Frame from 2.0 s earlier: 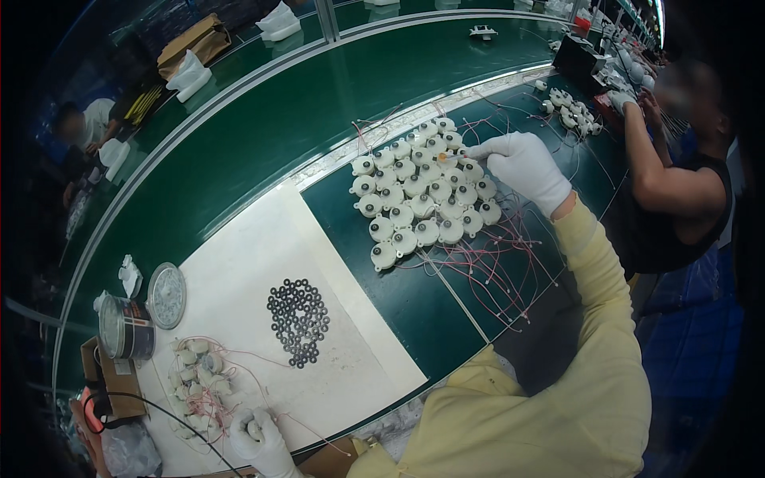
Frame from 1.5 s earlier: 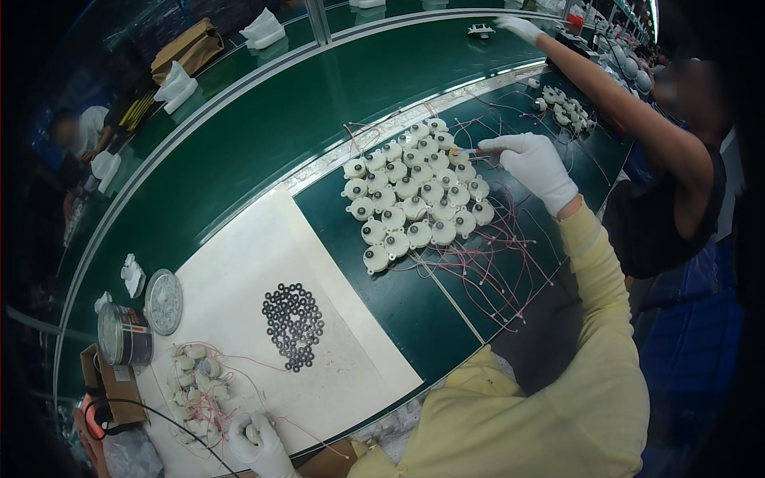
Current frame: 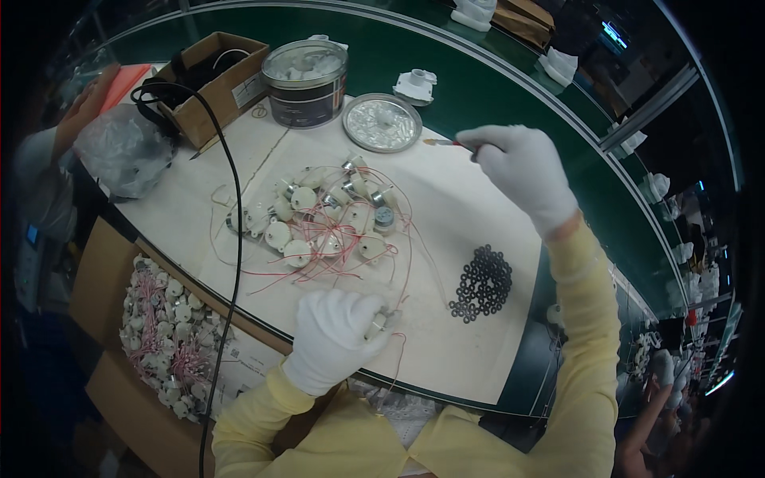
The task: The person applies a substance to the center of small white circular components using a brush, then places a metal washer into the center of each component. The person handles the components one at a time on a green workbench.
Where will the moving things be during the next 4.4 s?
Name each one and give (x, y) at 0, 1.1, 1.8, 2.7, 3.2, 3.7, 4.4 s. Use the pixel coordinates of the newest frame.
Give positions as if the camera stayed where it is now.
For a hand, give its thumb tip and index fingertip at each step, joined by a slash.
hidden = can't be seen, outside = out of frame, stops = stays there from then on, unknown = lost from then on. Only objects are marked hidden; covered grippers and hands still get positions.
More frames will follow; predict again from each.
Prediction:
small red-handled brush: (457, 142) (411, 119) (518, 184) (590, 305) (578, 300) stops
white round motor with red wires: (378, 323) (381, 330) (366, 329) (305, 315) stops
left hand: (384, 317)/(377, 312) (385, 328)/(373, 319) (374, 323)/(371, 316) (321, 302)/(315, 294) stops
right hand: (487, 148)/(467, 141) (419, 111)/(414, 119) (553, 186)/(525, 177) (608, 319)/(598, 309) (596, 315)/(587, 303) (598, 314)/(589, 304) (602, 316)/(594, 304)

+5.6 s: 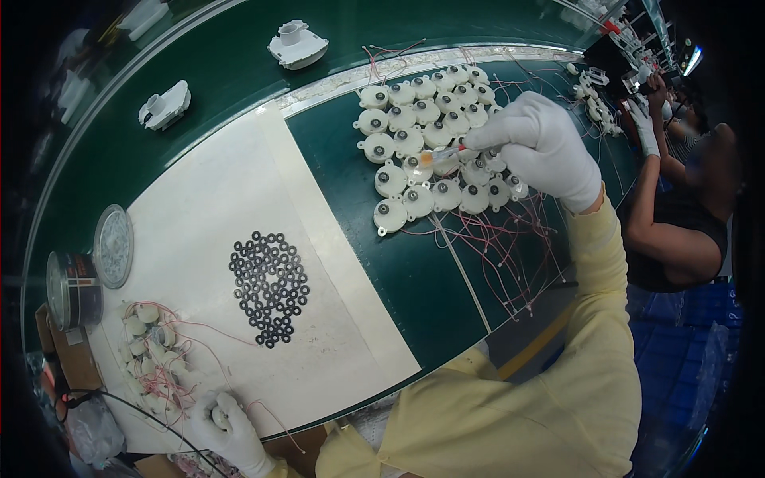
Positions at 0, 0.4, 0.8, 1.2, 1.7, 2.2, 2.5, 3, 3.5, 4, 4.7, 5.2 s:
small red-handled brush: (463, 147) (490, 141) (484, 142) (485, 139) (497, 134) (504, 135) (490, 136) (512, 135) (522, 138) (531, 137) (530, 131) (524, 134)
left hand: (218, 397)/(210, 394) (216, 395)/(209, 393) (214, 393)/(207, 394) (213, 393)/(205, 392) (212, 392)/(202, 391) (212, 392)/(203, 389) (209, 391)/(200, 388) stops
right hand: (514, 143)/(478, 142) (535, 138)/(505, 136) (528, 143)/(499, 139) (529, 139)/(498, 134) (539, 138)/(510, 130) (539, 139)/(513, 131) (531, 139)/(504, 131) (548, 140)/(523, 129) (556, 146)/(531, 133) (565, 149)/(542, 135) (564, 142)/(542, 137) (557, 150)/(535, 134)

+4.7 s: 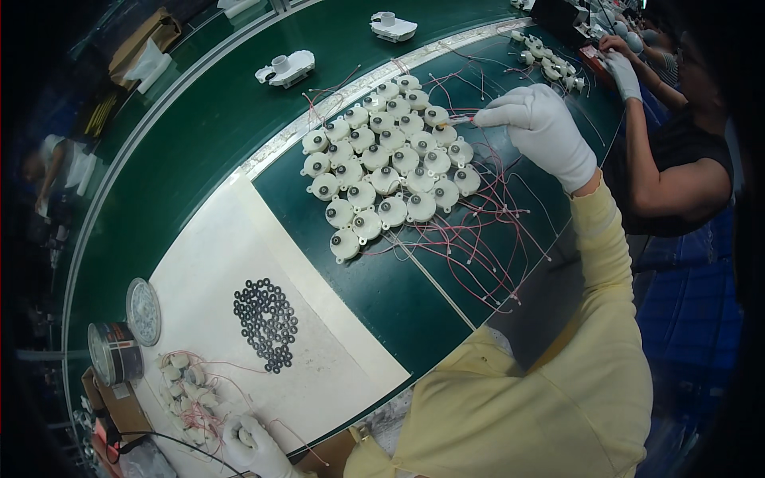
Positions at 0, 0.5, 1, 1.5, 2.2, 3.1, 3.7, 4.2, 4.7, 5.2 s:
small red-handled brush: (471, 119) (467, 124) (467, 121) (479, 118) (490, 139) (497, 141) (459, 148) (462, 145) (458, 157) (464, 163)
right hand: (511, 117)/(484, 120) (506, 127)/(478, 120) (504, 121)/(478, 116) (511, 116)/(487, 113) (525, 135)/(498, 131) (529, 138)/(504, 134) (501, 143)/(471, 140) (500, 139)/(474, 137) (501, 152)/(471, 148) (499, 155)/(470, 153)

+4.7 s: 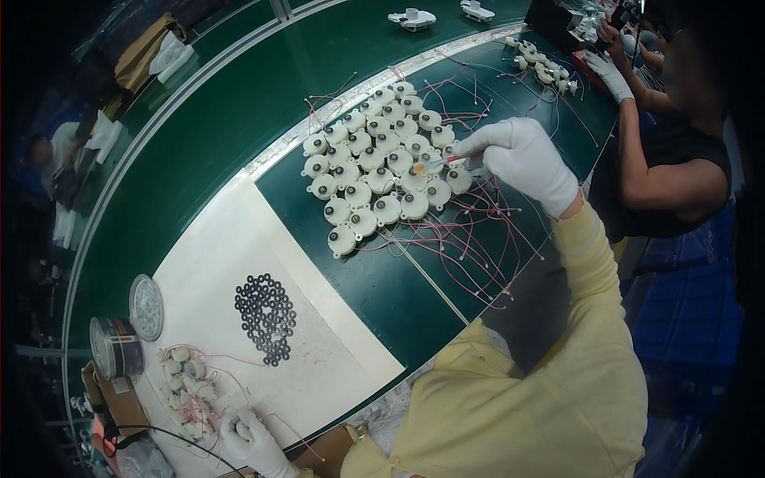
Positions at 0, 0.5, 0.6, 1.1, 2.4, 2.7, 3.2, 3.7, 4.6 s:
small red-handled brush: (451, 159) (456, 164) (454, 160) (463, 161) (432, 178) (407, 200) (396, 200) (392, 197) (400, 203)
left hand: (240, 412)/(232, 413) (240, 412)/(233, 412) (240, 412)/(234, 413) (243, 414)/(237, 413) (248, 413)/(245, 415) (249, 413)/(246, 416) (250, 413)/(246, 416) stops
right hand: (492, 153)/(463, 150) (490, 156)/(462, 155) (492, 154)/(463, 152) (500, 154)/(470, 153) (471, 169)/(436, 170) (451, 188)/(413, 190) (434, 193)/(402, 188) (427, 201)/(403, 193) (441, 197)/(412, 194)

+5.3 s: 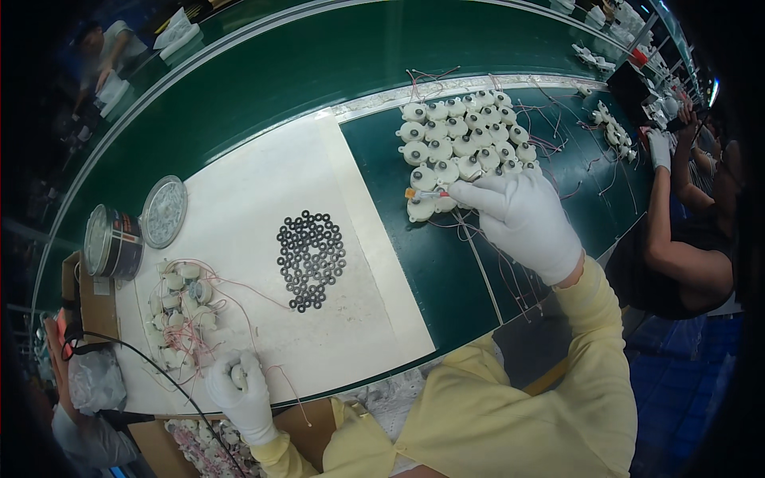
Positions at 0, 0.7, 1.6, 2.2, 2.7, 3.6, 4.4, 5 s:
small red-handled brush: (445, 194) (451, 198) (458, 193) (448, 195) (534, 187) (522, 199) (541, 199) (561, 193)
left hand: (247, 359)/(239, 360) (247, 358)/(238, 359) (247, 359)/(238, 360) (245, 358)/(237, 359) (241, 358)/(235, 358) (233, 354)/(230, 357) (234, 355)/(230, 353) (232, 353)/(224, 350)
right hand: (494, 208)/(458, 193) (489, 206)/(467, 193) (496, 204)/(474, 192) (491, 204)/(465, 193) (567, 204)/(549, 188) (556, 208)/(537, 198) (572, 216)/(554, 199) (589, 214)/(574, 195)

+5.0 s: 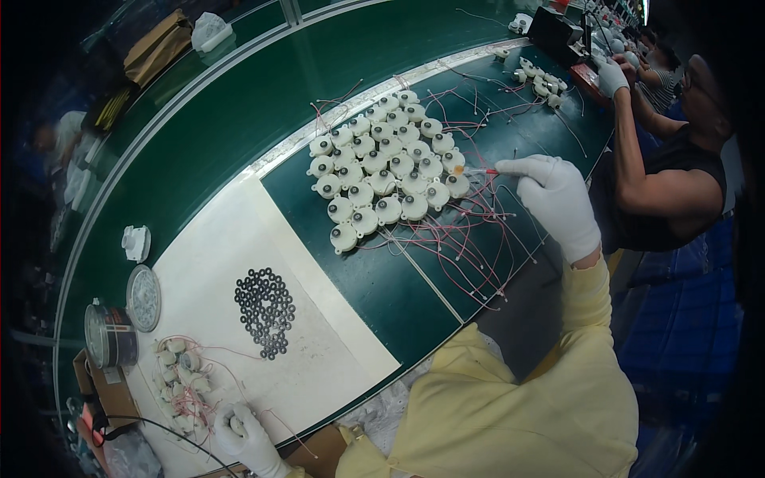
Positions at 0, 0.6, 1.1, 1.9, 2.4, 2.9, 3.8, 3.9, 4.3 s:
small red-handled brush: (491, 171) (489, 175) (485, 172) (492, 174) (493, 174) (153, 284) (167, 293) stops
white round motor with red wires: (238, 425) (237, 426) (236, 424) (236, 425) (239, 428) (246, 425) (213, 416) (207, 415) hidden
left hand: (235, 407)/(229, 407) (235, 407)/(228, 406) (234, 407)/(227, 407) (234, 408)/(228, 407) (242, 410)/(235, 411) (257, 399)/(242, 405) (216, 399)/(168, 357) (181, 372)/(130, 311) (281, 120)/(284, 117)
right hand: (526, 182)/(504, 168) (522, 177)/(502, 171) (520, 178)/(497, 170) (523, 172)/(505, 169) (530, 174)/(507, 165) (169, 260)/(153, 274) (405, 365)/(382, 335) (393, 360)/(372, 331) (383, 374)/(358, 335)

